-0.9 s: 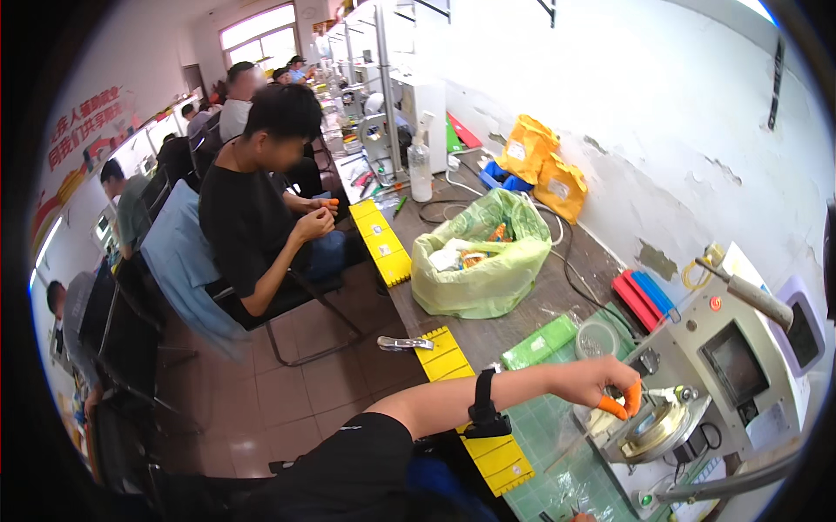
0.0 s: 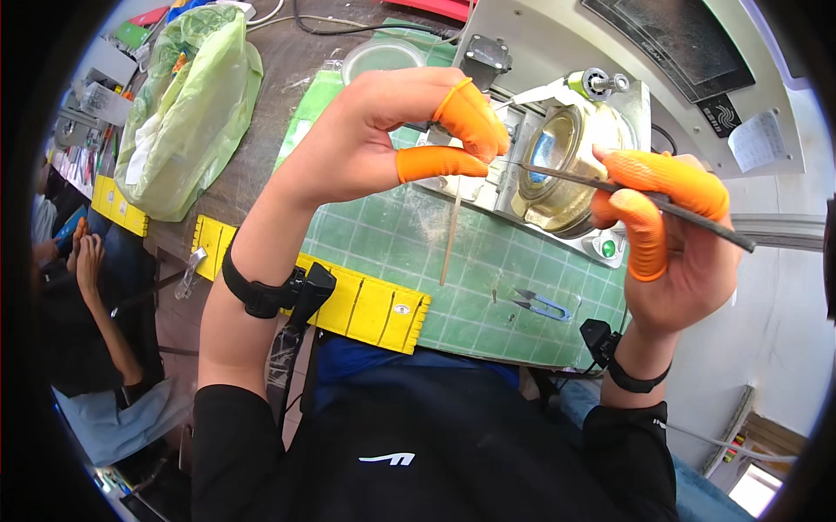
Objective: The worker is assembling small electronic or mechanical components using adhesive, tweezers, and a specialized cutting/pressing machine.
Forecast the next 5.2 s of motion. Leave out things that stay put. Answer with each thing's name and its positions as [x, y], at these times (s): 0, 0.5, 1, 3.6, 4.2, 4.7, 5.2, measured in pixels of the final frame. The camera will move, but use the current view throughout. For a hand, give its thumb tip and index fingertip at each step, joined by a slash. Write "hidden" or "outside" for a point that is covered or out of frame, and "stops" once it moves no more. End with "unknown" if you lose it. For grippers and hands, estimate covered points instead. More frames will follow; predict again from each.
black metal tweezers: [640, 200] [628, 202] hidden hidden [552, 320] stops
small thin wire component: [507, 162] [501, 168] hidden hidden [233, 495] [192, 435] [189, 418]
stack of red and blue plastic trays: [434, 7] [434, 7] [434, 7] hidden hidden outside [272, 36]
left hand: [472, 172]/[473, 156] [479, 174]/[484, 155] [483, 165]/[485, 143] outside [232, 511]/[206, 507] [186, 446]/[176, 438] [187, 414]/[174, 412]
right hand: [608, 205]/[636, 150] [584, 224]/[619, 157] [727, 322]/[744, 306] unknown

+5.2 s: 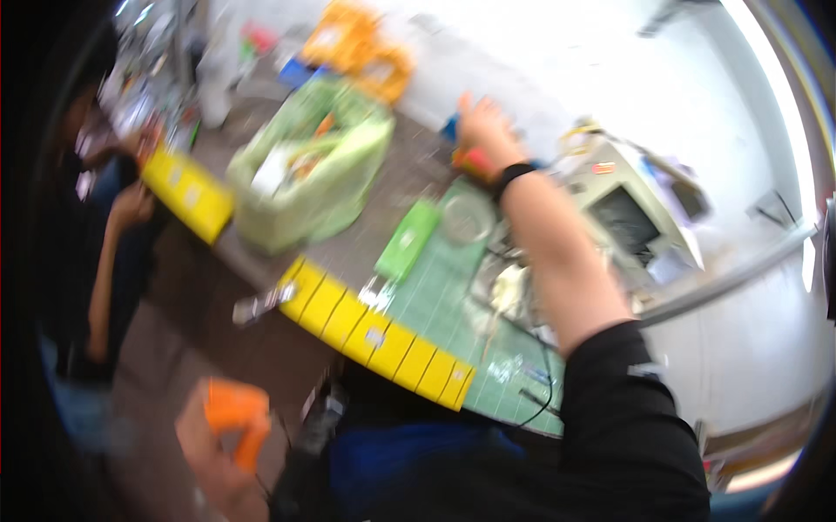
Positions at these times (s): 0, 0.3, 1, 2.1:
small thin wire component: [305, 418] [331, 398] [500, 483] hidden
left hand: [279, 418]/[257, 412] [322, 418]/[296, 400] [500, 500]/[475, 483] [495, 459]/[498, 450]
right hand: [474, 144]/[481, 97] [416, 245]/[417, 198] [489, 491]/[523, 461] [497, 443]/[508, 429]

